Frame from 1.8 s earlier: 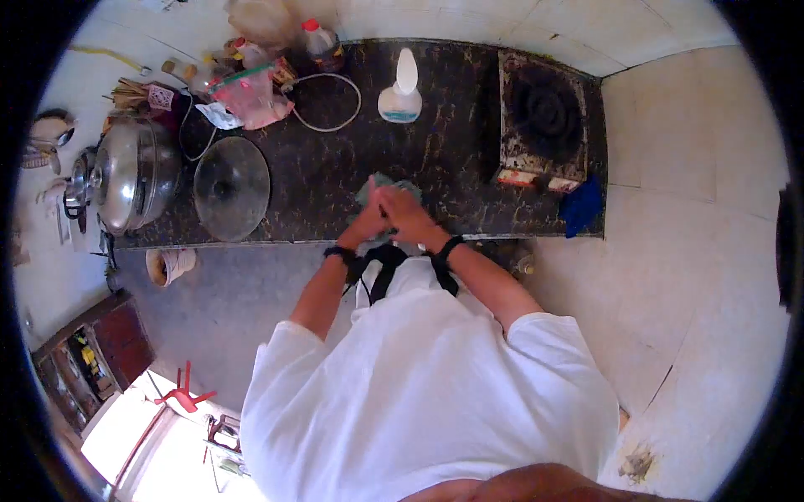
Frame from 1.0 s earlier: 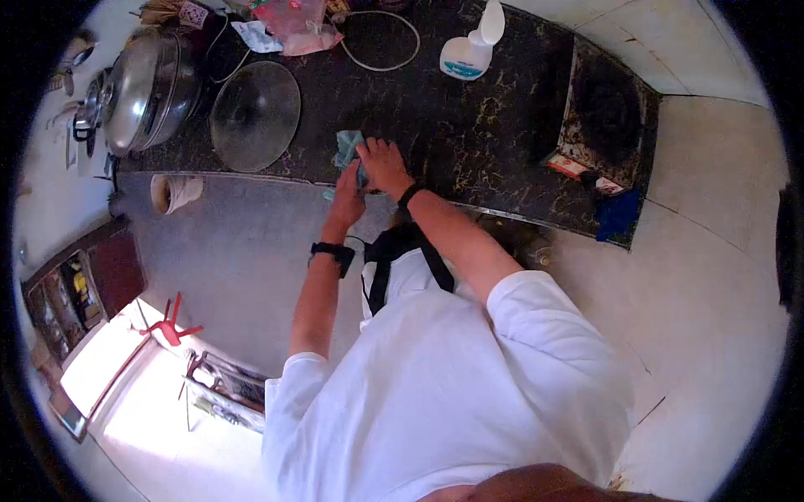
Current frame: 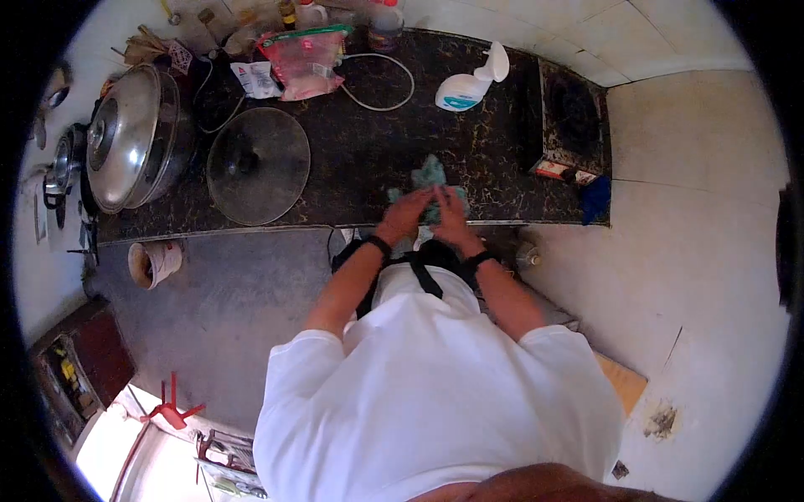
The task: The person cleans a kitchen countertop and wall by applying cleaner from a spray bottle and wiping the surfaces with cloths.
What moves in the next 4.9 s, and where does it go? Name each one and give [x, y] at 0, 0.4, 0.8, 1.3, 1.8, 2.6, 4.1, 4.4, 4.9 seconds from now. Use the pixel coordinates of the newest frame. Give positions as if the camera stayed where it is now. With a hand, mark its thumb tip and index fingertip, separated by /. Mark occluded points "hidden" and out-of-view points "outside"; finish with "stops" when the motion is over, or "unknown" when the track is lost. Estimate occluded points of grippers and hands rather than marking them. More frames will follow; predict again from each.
green cloth: [430, 188] [328, 180] [379, 183] [496, 171] [468, 170] [479, 178] stops
dark blue cloth: [595, 198] [595, 198] [595, 198] [596, 191] [605, 186] [605, 16] [628, 14] [598, 17] [556, 8]
left hand: [419, 215]/[435, 190] [326, 207]/[324, 174] [399, 210]/[382, 168] [506, 182]/[490, 154] [484, 177]/[464, 165] [601, 13]/[596, 20] [603, 25]/[624, 11] [581, 28]/[590, 0] [537, 12]/[538, 20]
right hand: [432, 227]/[436, 186] [351, 209]/[335, 186] [435, 208]/[429, 189] [586, 199]/[602, 179] [611, 185]/[621, 185] [581, 18]/[597, 15] [627, 10]/[624, 13] [596, 10]/[593, 19] [561, 3]/[562, 9]

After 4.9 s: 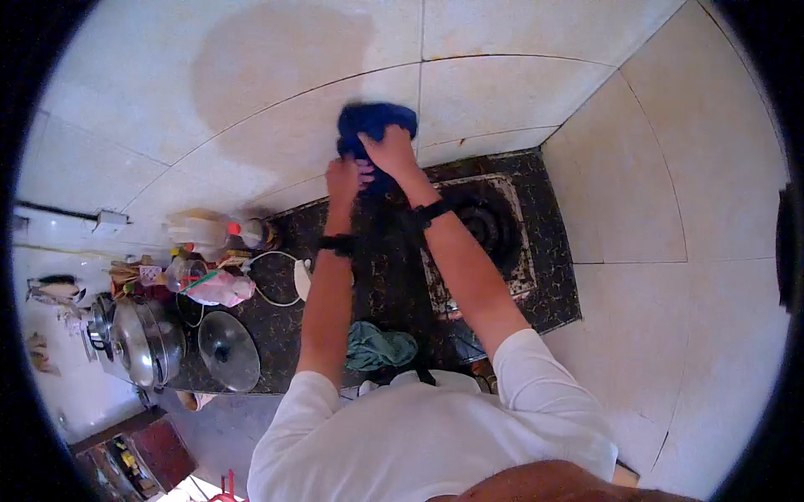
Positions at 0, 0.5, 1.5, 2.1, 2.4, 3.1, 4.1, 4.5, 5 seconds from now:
dark blue cloth: [374, 132] [359, 99] [332, 188] [268, 281] [274, 270] [349, 168] [443, 76] [480, 58] [455, 98]
left hand: [356, 156]/[364, 162] [325, 117]/[324, 119] [402, 273]/[411, 235] [414, 306]/[437, 304] [399, 317]/[417, 312] [465, 296]/[469, 285] [426, 132]/[433, 139] [462, 196]/[461, 157] [450, 205]/[442, 181]
right hand: [361, 135]/[374, 135] [365, 98]/[371, 94] [308, 167]/[305, 155] [226, 274]/[203, 222] [238, 261]/[224, 214] [357, 128]/[356, 111] [415, 60]/[440, 68] [468, 33]/[477, 27] [421, 105]/[428, 94]

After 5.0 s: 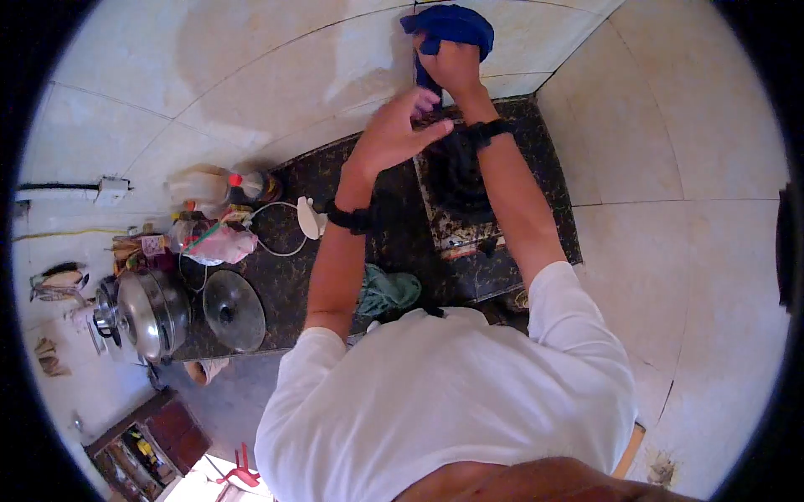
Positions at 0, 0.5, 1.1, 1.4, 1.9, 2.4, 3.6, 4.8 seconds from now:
dark blue cloth: [448, 33] [427, 24] [435, 26] [446, 63] [437, 53] [406, 20] [432, 40] [396, 58]
left hand: [448, 124]/[439, 104] [404, 99]/[406, 93] [423, 45]/[420, 20] [403, 88]/[419, 72] [405, 68]/[418, 55] [360, 60]/[354, 42] [434, 94]/[426, 72] [372, 61]/[352, 61]
right hand: [417, 40]/[423, 30] [409, 8]/[420, 14] [461, 13]/[472, 23] [472, 64]/[481, 62] [456, 66]/[470, 66] [435, 22]/[450, 14] [425, 61]/[431, 38] [438, 46]/[462, 40]

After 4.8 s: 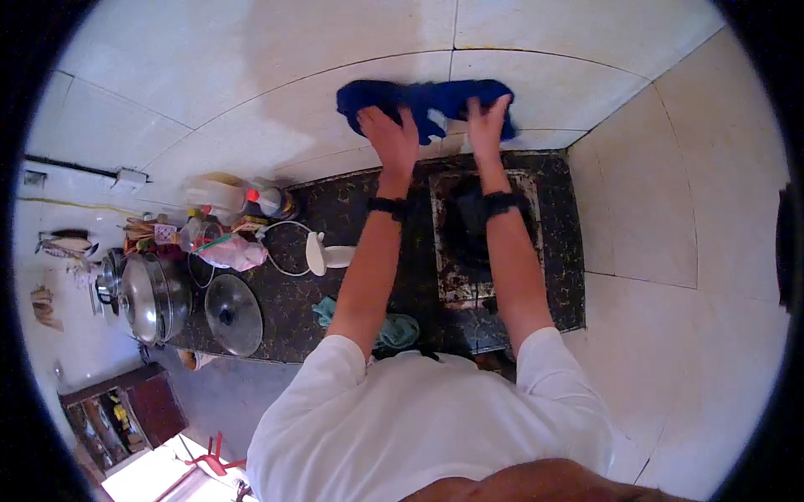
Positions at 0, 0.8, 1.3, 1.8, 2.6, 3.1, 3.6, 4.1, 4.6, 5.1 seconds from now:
dark blue cloth: [427, 103] [438, 71] [439, 94] [462, 99] [371, 106] [447, 148] [618, 286] [610, 383] [587, 310] [559, 317]
left hand: [402, 104]/[381, 100] [401, 89]/[377, 74] [397, 102]/[367, 91] [451, 106]/[463, 89] [352, 123]/[343, 101] unknown
right hand: [473, 95]/[499, 90] [451, 65]/[467, 60] [472, 81]/[488, 78] [500, 102]/[514, 104] [438, 95]/[429, 92] unknown

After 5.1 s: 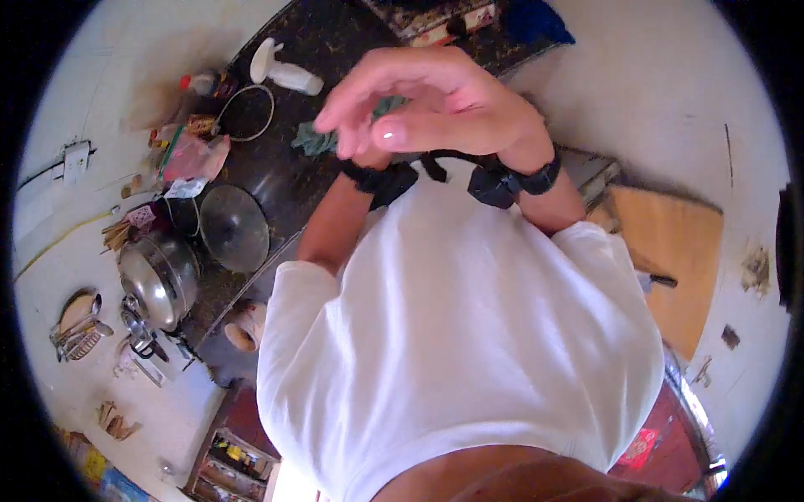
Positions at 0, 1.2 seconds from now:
left hand: [464, 109]/[473, 96] [439, 279]/[451, 244]
right hand: [381, 136]/[333, 125] [603, 261]/[579, 245]

